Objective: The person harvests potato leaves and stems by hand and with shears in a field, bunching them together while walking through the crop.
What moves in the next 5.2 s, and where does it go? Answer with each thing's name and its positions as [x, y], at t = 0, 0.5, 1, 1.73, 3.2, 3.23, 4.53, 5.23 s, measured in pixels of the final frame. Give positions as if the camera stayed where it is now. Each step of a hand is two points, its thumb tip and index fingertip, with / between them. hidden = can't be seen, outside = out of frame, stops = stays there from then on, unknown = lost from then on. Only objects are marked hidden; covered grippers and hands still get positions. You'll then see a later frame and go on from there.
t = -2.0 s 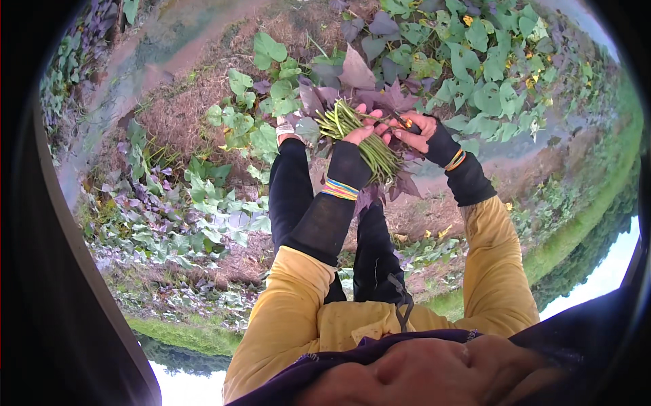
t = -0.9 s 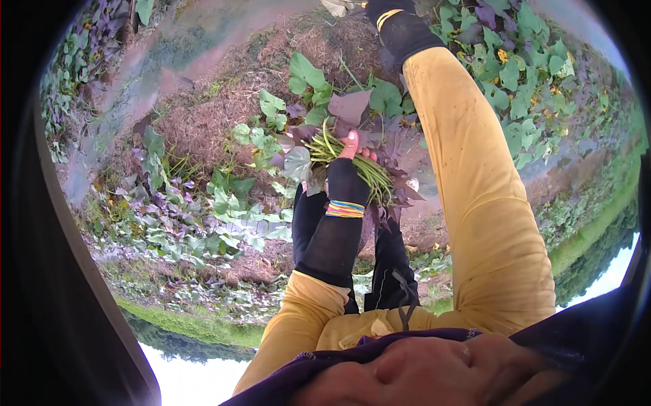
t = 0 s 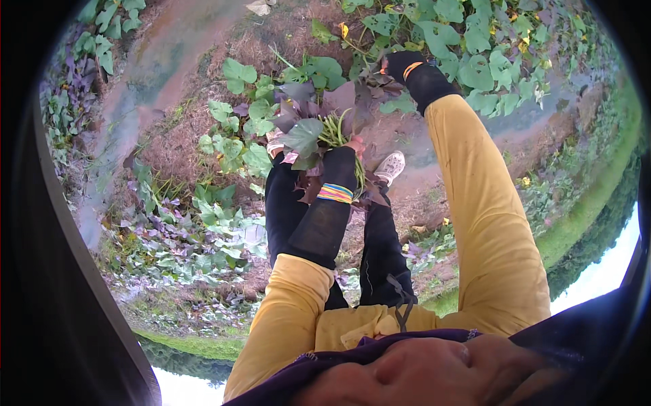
bunch of green stems with purple leaves: [331, 137] [362, 166] [460, 213] [536, 158] [433, 26] [438, 30] [494, 45] [505, 27]
orange and black cutting tool: [384, 69] [398, 124] [486, 214] [523, 117] outside outside [517, 23] [478, 7]
left hand: [359, 145]/[361, 143] [389, 167]/[388, 164] [469, 212]/[466, 187] [543, 160]/[540, 138] [458, 27]/[436, 20] [460, 32]/[439, 22] [500, 38]/[485, 25] [508, 23]/[494, 10]
right hand: [380, 70]/[389, 65] [389, 139]/[387, 133] [481, 217]/[485, 207] [520, 122]/[510, 119] outside outside [513, 31]/[504, 21] [473, 17]/[473, 23]

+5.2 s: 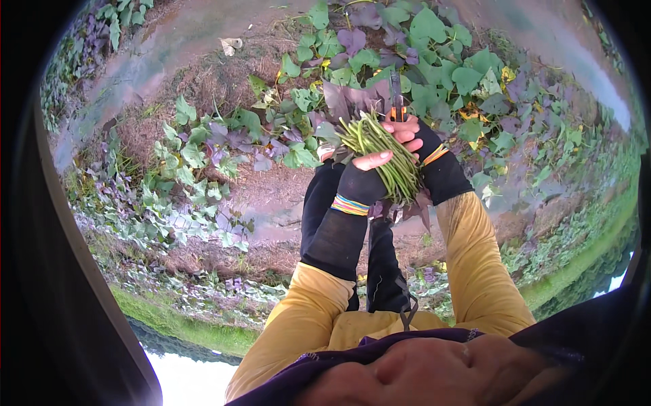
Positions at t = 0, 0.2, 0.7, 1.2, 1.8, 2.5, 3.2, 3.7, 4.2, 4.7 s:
bunch of green stems with purple leaves: [378, 152] [321, 130] [306, 122] [311, 123] [308, 120] [339, 125] [372, 164] [388, 208] [439, 265] [464, 260]
orange and black cutting tool: [398, 110] [334, 89] [283, 25] [299, 53] [317, 37] [394, 47] [409, 84] [438, 186] [493, 260] [476, 269]
left hand: [380, 150]/[384, 127] [336, 124]/[329, 109] [308, 101]/[308, 104] [317, 101]/[318, 104] [309, 100]/[314, 100] [367, 137]/[369, 129] [389, 182]/[392, 175] [407, 227]/[407, 216] [448, 258]/[447, 258] [473, 256]/[476, 243]
right hand: [383, 121]/[383, 127] [327, 99]/[329, 103] [280, 31]/[285, 26] [306, 51]/[302, 32] [299, 49]/[294, 32] [401, 59]/[401, 47] [418, 92]/[419, 80] [430, 188]/[431, 188] [488, 261]/[494, 253] [471, 270]/[474, 263]

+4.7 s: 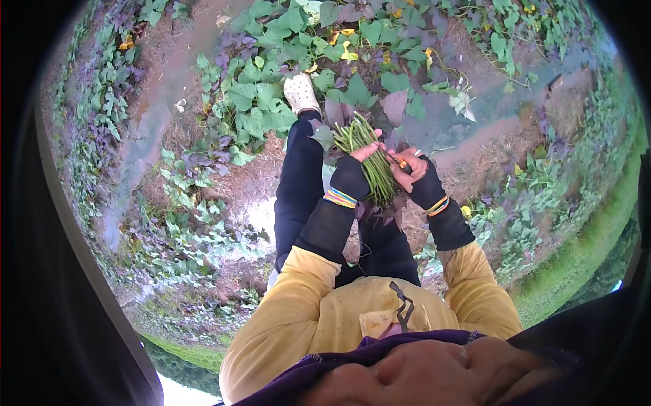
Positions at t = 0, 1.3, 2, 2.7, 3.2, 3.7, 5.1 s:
bunch of green stems with purple leaves: [368, 157] [259, 47] [301, 57] [326, 82] [339, 88] [340, 87] [367, 69]
orange and black cutting tool: [402, 164] outside outside outside outside [369, 18] [395, 44]
left hand: [370, 146]/[377, 133] [261, 36]/[262, 37] [320, 54]/[317, 48] [349, 88]/[345, 73] [357, 87]/[361, 80] [363, 82]/[363, 76] [372, 58]/[379, 55]
right hand: [395, 168]/[392, 157] outside outside outside [359, 1]/outside [362, 25]/[375, 27] [382, 52]/[383, 49]

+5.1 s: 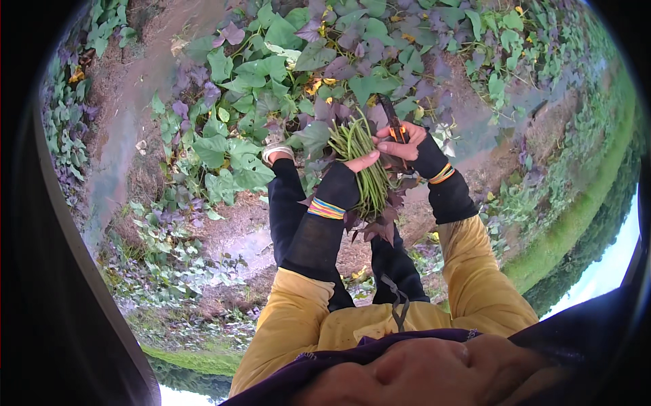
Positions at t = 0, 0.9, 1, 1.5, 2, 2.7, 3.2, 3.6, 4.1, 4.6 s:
bunch of green stems with purple leaves: [361, 164] [331, 127] [324, 126] [301, 118] [343, 131] [347, 155] [372, 162] [391, 180] [409, 187] [408, 180]
orange and black cutting tool: [398, 131] [358, 80] [346, 77] outside [386, 165] [428, 74] [473, 141] [423, 196] [446, 175] [431, 135]
left hand: [370, 153]/[376, 142] [332, 141]/[365, 101] [323, 145]/[360, 100] [310, 103]/[308, 96] [371, 133]/[374, 133] [376, 173]/[374, 160] [404, 174]/[401, 165] [401, 176]/[401, 162] [417, 188]/[421, 178] [413, 169]/[413, 165]
right hand: [382, 145]/[381, 133] [347, 97]/[342, 96] [339, 96]/[331, 92] outside [376, 170]/[379, 167] [428, 80]/[427, 70] [452, 139]/[453, 130] [411, 196]/[409, 187] [430, 174]/[425, 173] [424, 139]/[431, 134]

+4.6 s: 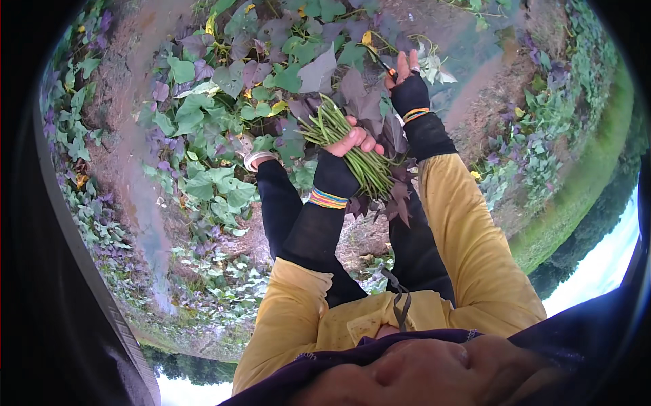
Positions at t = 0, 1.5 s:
bunch of green stems with purple leaves: [352, 147] [338, 164]
orange and black cutting tool: [392, 72] [386, 84]
left hand: [351, 132]/[352, 126] [347, 160]/[349, 138]
right hand: [384, 81]/[392, 71] [379, 88]/[378, 88]

